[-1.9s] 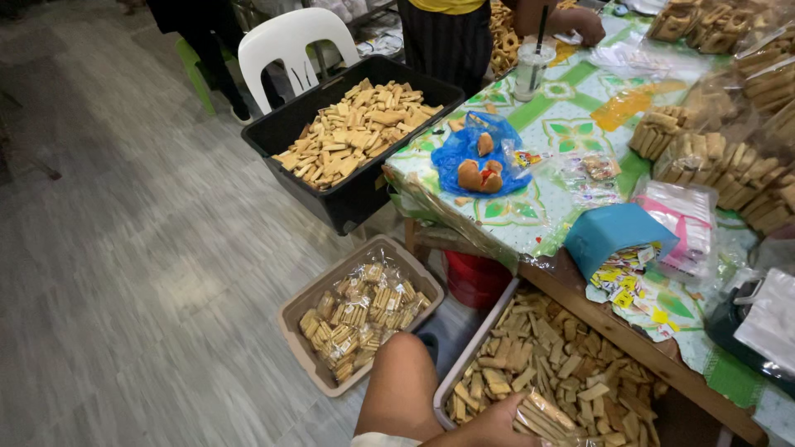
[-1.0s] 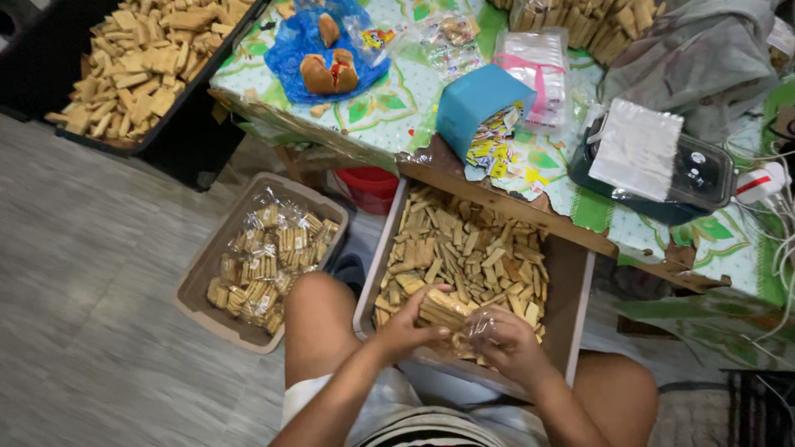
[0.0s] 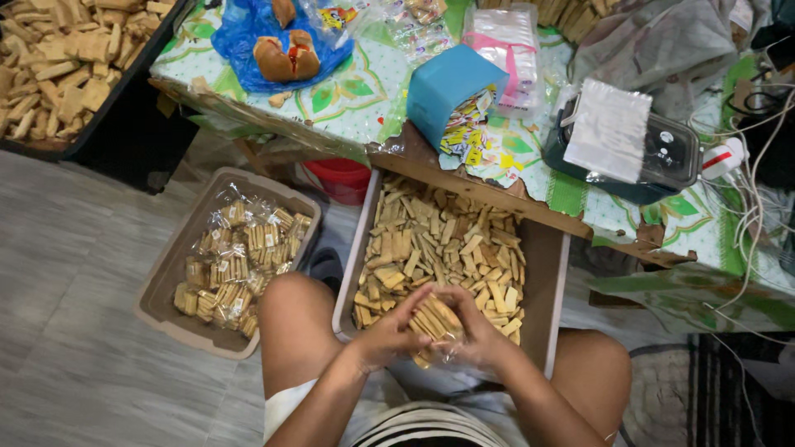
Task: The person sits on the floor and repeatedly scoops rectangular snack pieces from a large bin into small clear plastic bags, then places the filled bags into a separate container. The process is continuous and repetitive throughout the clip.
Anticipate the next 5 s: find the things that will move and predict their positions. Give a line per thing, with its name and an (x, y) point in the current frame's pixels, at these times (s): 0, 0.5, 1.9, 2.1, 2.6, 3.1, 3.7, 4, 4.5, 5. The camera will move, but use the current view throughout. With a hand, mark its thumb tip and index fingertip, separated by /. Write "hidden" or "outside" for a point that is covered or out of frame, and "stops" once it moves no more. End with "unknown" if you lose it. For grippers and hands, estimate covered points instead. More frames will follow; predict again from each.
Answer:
clear bag filled with biscuits: (437, 325) (400, 277) (428, 313) (388, 290) (232, 293) (216, 278) (203, 303) stops
clear plastic biscuit bag: hidden hidden hidden hidden hidden hidden (507, 244) (455, 287) (439, 296) (439, 284)
left hand: (427, 338)/(430, 285) (392, 294)/(395, 281) (413, 318)/(412, 309) (375, 296)/(372, 281) (217, 291)/(224, 289) (227, 265)/(213, 259) (404, 294)/(405, 277) (446, 300)/(444, 291) (433, 307)/(433, 301) (451, 324)/(454, 307)
right hand: (435, 348)/(440, 293) (494, 173)/(499, 168) (439, 341)/(441, 323) (471, 297)/(478, 295) (539, 239)/(528, 227) (492, 255)/(483, 226) (491, 266)/(497, 257) (465, 280)/(467, 271) (438, 297)/(445, 288) (437, 279)/(450, 264)

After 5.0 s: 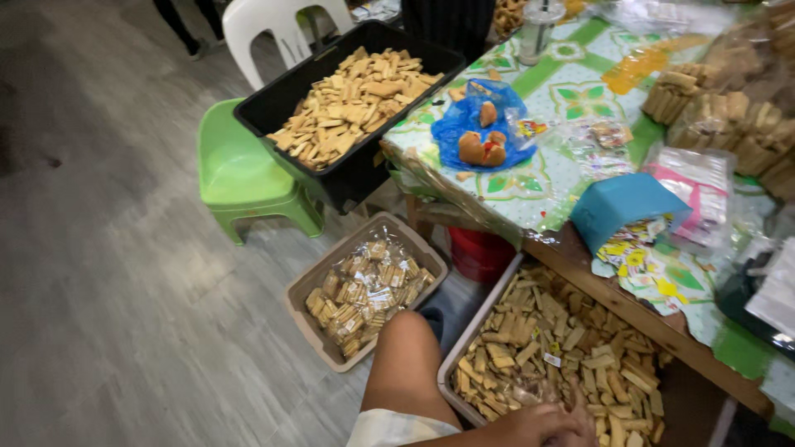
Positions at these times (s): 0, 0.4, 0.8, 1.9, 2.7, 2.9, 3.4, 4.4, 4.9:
clear plastic biscuit bag: (549, 397) (536, 380) (465, 334) (485, 347) (519, 360) (524, 368) (516, 358) (513, 358) (535, 377)
small bunch of biscuit sticks: hidden hidden hidden (542, 415) (536, 397) (532, 395) (534, 391) (520, 387) (522, 382)
left hand: (558, 445)/(566, 428) (522, 389)/(534, 391) (464, 347)/(465, 335) (481, 355)/(479, 346) (519, 389)/(523, 362) (529, 399)/(531, 366) (516, 378)/(528, 362) (514, 372)/(523, 362) (540, 408)/(549, 385)
right hand: (544, 392)/(562, 382) (524, 415)/(564, 375) (543, 388)/(547, 369) (545, 431)/(553, 420) (552, 406)/(543, 396) (551, 413)/(541, 397) (533, 418)/(540, 397) (522, 424)/(525, 395) (536, 409)/(534, 386)

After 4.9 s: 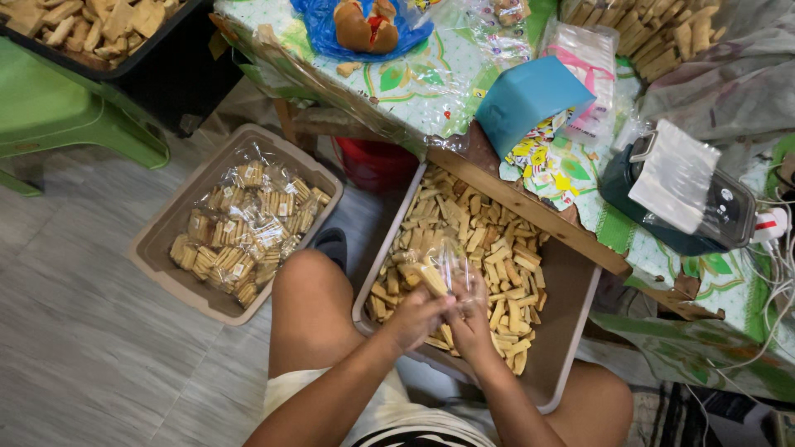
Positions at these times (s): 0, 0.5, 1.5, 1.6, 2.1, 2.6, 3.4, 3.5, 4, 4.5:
clear plastic biscuit bag: (443, 271) (446, 284) (429, 260) (431, 260) (431, 261) (433, 256) (438, 270) (438, 268) (444, 279) (452, 283)
small bunch of biscuit sticks: (432, 278) (442, 279) (411, 263) (413, 263) (415, 265) (412, 261) (426, 274) (423, 272) hidden hidden
small bunch of biscuit sticks: hidden hidden hidden hidden hidden (436, 317) (462, 279) (465, 271) (441, 272) (442, 279)
left hand: (450, 298)/(455, 274) (435, 279)/(443, 267) (412, 262)/(412, 253) (414, 262)/(413, 253) (416, 263)/(415, 253) (403, 253)/(412, 253) (422, 264)/(434, 261) (421, 266)/(431, 259) (439, 283)/(436, 263) (446, 287)/(449, 268)
right hand: (446, 300)/(443, 279) (452, 303)/(456, 282) (448, 316)/(450, 306) (441, 314)/(442, 306) (428, 326)/(435, 314) (438, 329)/(439, 311) (470, 298)/(474, 282) (471, 296)/(474, 281) (460, 302)/(459, 286) (454, 301)/(460, 273)

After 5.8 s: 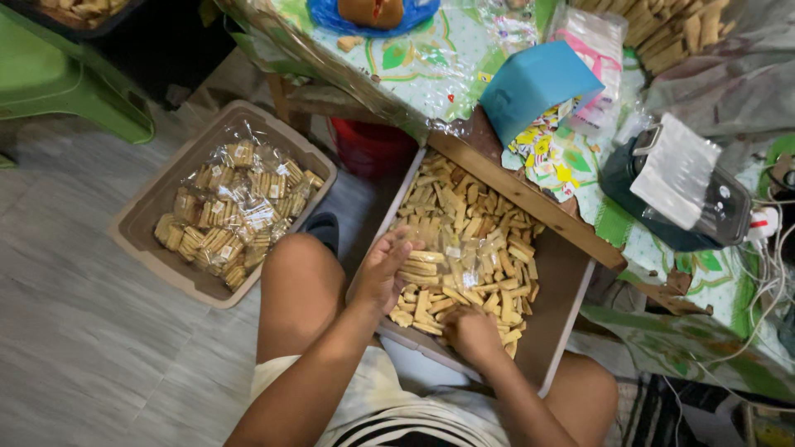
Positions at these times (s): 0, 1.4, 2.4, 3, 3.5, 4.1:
clear plastic biscuit bag: (442, 266) (445, 281) (452, 295) (479, 340) (444, 296) (416, 285)
rectangular biscuit stick: hidden hidden (493, 301) (479, 329) (426, 286) (394, 262)
left hand: (406, 247)/(407, 232) (426, 262)/(426, 251) (423, 275)/(426, 262) (451, 342)/(463, 303) (429, 307)/(433, 284) (392, 272)/(398, 256)
right hand: (449, 329)/(449, 324) (485, 288)/(483, 280) (510, 319)/(519, 307) (495, 340)/(505, 333) (479, 295)/(486, 284) (450, 290)/(444, 276)

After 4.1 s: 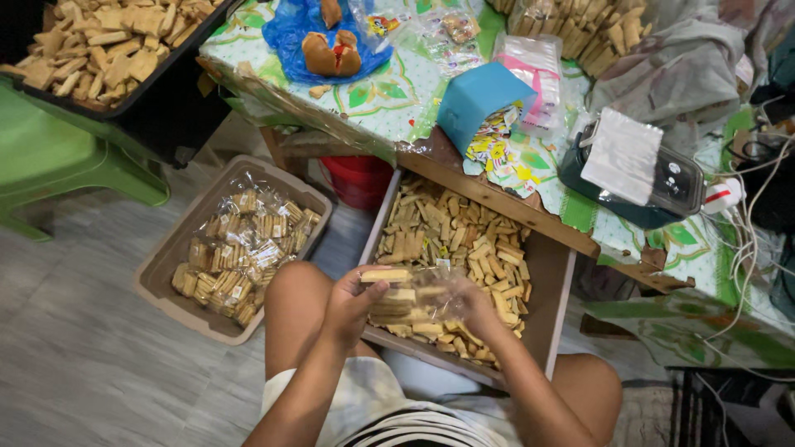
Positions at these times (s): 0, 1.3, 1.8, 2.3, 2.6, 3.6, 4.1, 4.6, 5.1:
clear plastic biscuit bag: (407, 294) (444, 323) (454, 327) (417, 290) (377, 273) (431, 306) (426, 318) (433, 319) (419, 308)
left hand: (384, 284)/(389, 271) (426, 314)/(431, 302) (446, 327)/(444, 313) (397, 291)/(393, 255) (360, 273)/(349, 241) (415, 304)/(415, 268) (417, 321)/(416, 285) (422, 332)/(419, 289) (418, 313)/(402, 269)
right hand: (447, 302)/(440, 290) (463, 334)/(471, 328) (457, 340)/(467, 332) (469, 293)/(472, 284) (398, 307)/(387, 290) (463, 319)/(473, 312) (446, 327)/(447, 316) (445, 327)/(448, 321) (442, 335)/(438, 314)

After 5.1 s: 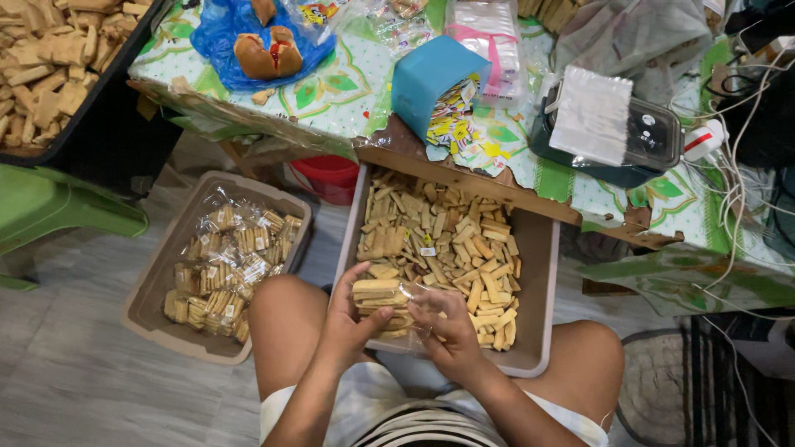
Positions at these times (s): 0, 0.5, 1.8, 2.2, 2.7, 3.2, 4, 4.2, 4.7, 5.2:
clear plastic biscuit bag: (390, 305) (385, 305) (301, 277) (307, 279) (325, 275) (350, 266) (305, 250) (304, 239) stops
left hand: (390, 310)/(369, 266) (383, 307)/(367, 266) (298, 281)/(276, 267) (302, 281)/(281, 266) (319, 280)/(293, 260) (339, 275)/(321, 243) (304, 257)/(276, 238) (300, 246)/(283, 235) stops
right hand: (417, 329)/(409, 309) (411, 332)/(401, 309) (486, 319)/(469, 304) (556, 388)/(546, 372) (598, 374)/(603, 360) (497, 426)/(482, 420) (388, 231)/(403, 201) (393, 250)/(407, 216) (405, 281)/(400, 271) (346, 307)/(346, 294)

